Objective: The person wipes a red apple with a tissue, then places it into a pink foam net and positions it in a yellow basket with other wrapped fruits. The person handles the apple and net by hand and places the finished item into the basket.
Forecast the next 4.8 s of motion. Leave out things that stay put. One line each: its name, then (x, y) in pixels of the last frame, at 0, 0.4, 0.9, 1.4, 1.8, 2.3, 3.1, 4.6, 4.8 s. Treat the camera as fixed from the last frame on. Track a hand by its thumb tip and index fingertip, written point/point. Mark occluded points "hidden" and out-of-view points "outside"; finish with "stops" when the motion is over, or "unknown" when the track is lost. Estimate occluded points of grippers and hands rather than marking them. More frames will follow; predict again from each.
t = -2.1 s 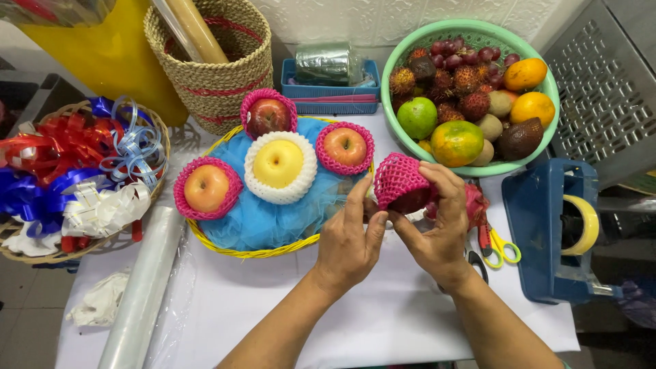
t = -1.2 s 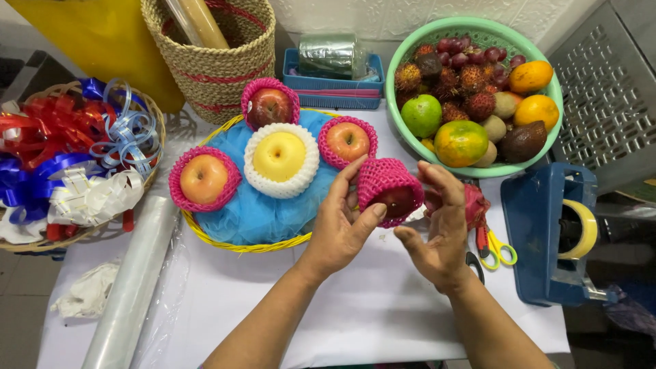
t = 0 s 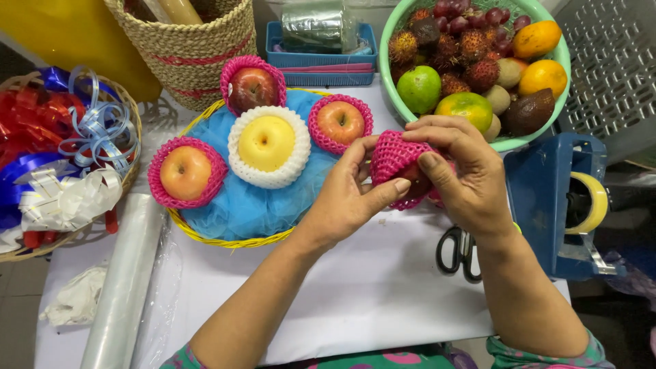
dark red apple in pink foam net: (404, 171) (404, 165) (393, 171) (396, 183) (391, 175) (391, 139) (409, 145) (393, 126) (397, 130)
left hand: (408, 186)/(392, 139) (405, 172)/(396, 103) (400, 181)/(399, 122) (401, 195)/(405, 144) (395, 174)/(405, 143) (388, 142)/(376, 115) (401, 144)/(404, 106) (374, 124)/(387, 101) (380, 128)/(388, 101)
right hand: (420, 154)/(408, 132) (424, 137)/(415, 123) (415, 152)/(408, 123) (398, 158)/(399, 147) (410, 157)/(399, 139) (395, 183)/(409, 104) (432, 125)/(422, 102) (428, 150)/(430, 136) (431, 148)/(429, 143)

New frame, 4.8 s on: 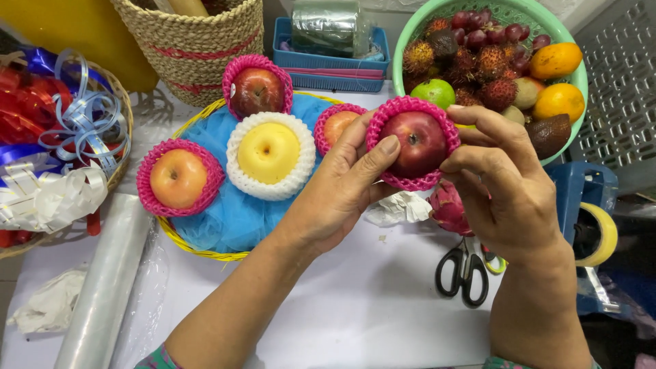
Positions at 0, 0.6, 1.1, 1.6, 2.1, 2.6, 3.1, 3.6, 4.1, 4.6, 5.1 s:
dark red apple in pink foam net: (412, 142) (417, 143) (417, 143) (413, 141) (415, 149) (426, 162) (430, 174) (416, 161) (418, 150) (416, 155) (410, 163)
left hand: (395, 140)/(403, 109) (400, 146)/(392, 92) (403, 143)/(408, 110) (394, 138)/(409, 109) (409, 155)/(407, 102) (426, 181)/(425, 105) (428, 188)/(432, 125) (410, 165)/(399, 116) (410, 158)/(394, 109) (420, 163)/(418, 126) (413, 172)/(399, 117)
right hand: (449, 165)/(447, 160) (464, 186)/(478, 121) (452, 182)/(475, 104) (458, 163)/(465, 99) (479, 157)/(462, 103) (456, 149)/(451, 116) (458, 148)/(449, 114) (429, 209)/(457, 106) (401, 192)/(438, 114) (406, 194)/(438, 121) (446, 162)/(442, 135)

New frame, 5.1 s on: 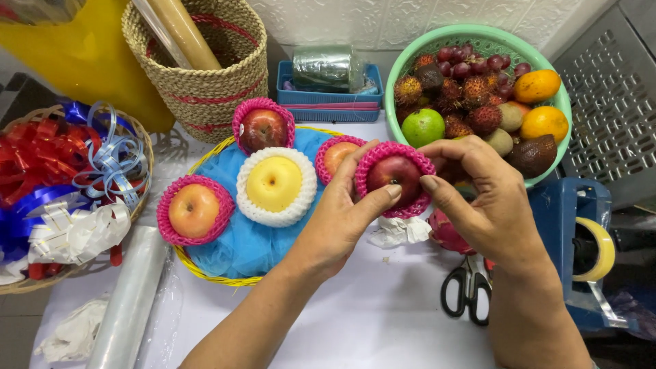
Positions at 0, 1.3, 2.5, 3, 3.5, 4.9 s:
dark red apple in pink foam net: (395, 180) (395, 178) (406, 175) (388, 160) (392, 166) (411, 205)
left hand: (397, 189)/(384, 141) (395, 188)/(376, 137) (377, 171)/(395, 146) (365, 160)/(378, 143) (369, 166)/(384, 144) (417, 219)/(410, 146)
right hand: (425, 178)/(421, 155) (388, 215)/(409, 156) (393, 213)/(417, 133) (408, 208)/(430, 143) (412, 202)/(417, 194) (423, 171)/(418, 168)

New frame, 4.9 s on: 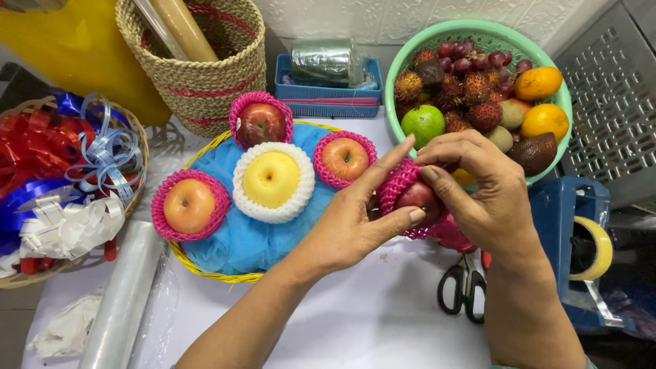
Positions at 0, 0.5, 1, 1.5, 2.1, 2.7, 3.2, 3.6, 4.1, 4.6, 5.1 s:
dark red apple in pink foam net: (413, 199) (397, 176) (401, 178) (404, 174) (405, 172) (409, 172) (402, 174) (397, 170) (403, 176) stops
left hand: (419, 214)/(413, 139) (394, 175)/(396, 140) (389, 177)/(390, 138) (388, 177)/(377, 132) (366, 158)/(388, 136) (400, 184)/(392, 127) (404, 188)/(392, 128) (392, 177)/(392, 129) (404, 190)/(383, 124) (402, 188)/(395, 133) (383, 170)/(387, 128)
right hand: (426, 165)/(421, 162) (397, 226)/(412, 141) (388, 214)/(402, 154) (396, 209)/(410, 143) (393, 221)/(420, 141) (407, 204)/(419, 142) (398, 209)/(412, 143) (421, 194)/(429, 131) (439, 159)/(434, 144) (400, 210)/(414, 140) (398, 226)/(414, 141)

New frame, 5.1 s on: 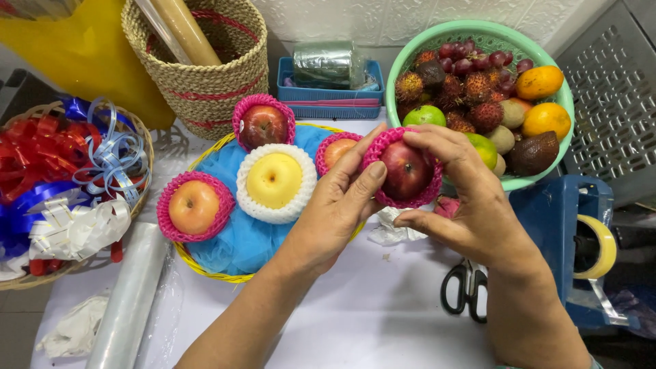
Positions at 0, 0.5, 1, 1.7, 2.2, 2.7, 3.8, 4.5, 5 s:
dark red apple in pink foam net: (403, 169) (405, 173) (444, 162) (418, 182) (411, 191) (397, 179) (371, 188) (370, 195) (369, 193)
left hand: (381, 167)/(386, 126) (387, 171)/(390, 131) (389, 187)/(387, 140) (394, 186)/(404, 149) (402, 189)/(414, 161) (385, 181)/(396, 149) (337, 187)/(357, 153) (347, 199)/(356, 155) (348, 198)/(348, 149)
right hand: (397, 221)/(412, 137) (389, 208)/(409, 143) (430, 195)/(456, 127) (405, 219)/(419, 145) (426, 242)/(440, 163) (435, 352)/(430, 309) (363, 226)/(370, 149) (354, 233)/(358, 153) (364, 243)/(365, 153)

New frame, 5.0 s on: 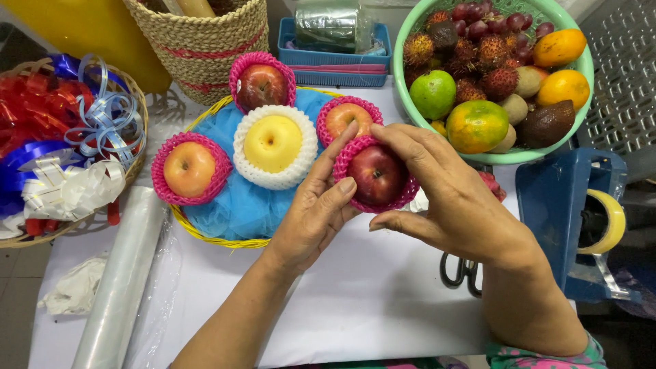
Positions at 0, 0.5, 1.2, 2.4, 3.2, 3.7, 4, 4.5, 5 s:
dark red apple in pink foam net: (376, 175) (388, 197) (385, 192) (396, 180) (390, 191) (395, 198) (398, 200) (396, 202) (392, 206)
left hand: (353, 180)/(354, 126) (375, 204)/(379, 166) (363, 195)/(376, 155) (353, 181)/(374, 150) (356, 187)/(385, 166) (359, 190)/(388, 165) (360, 192)/(387, 171) (358, 188)/(390, 174) (351, 185)/(388, 171)
right hand: (368, 230)/(374, 130) (398, 174)/(382, 156) (410, 193)/(399, 141) (383, 220)/(388, 142) (387, 263)/(385, 138) (391, 267)/(376, 152) (390, 234)/(378, 154) (391, 267)/(384, 161) (383, 243)/(377, 160)

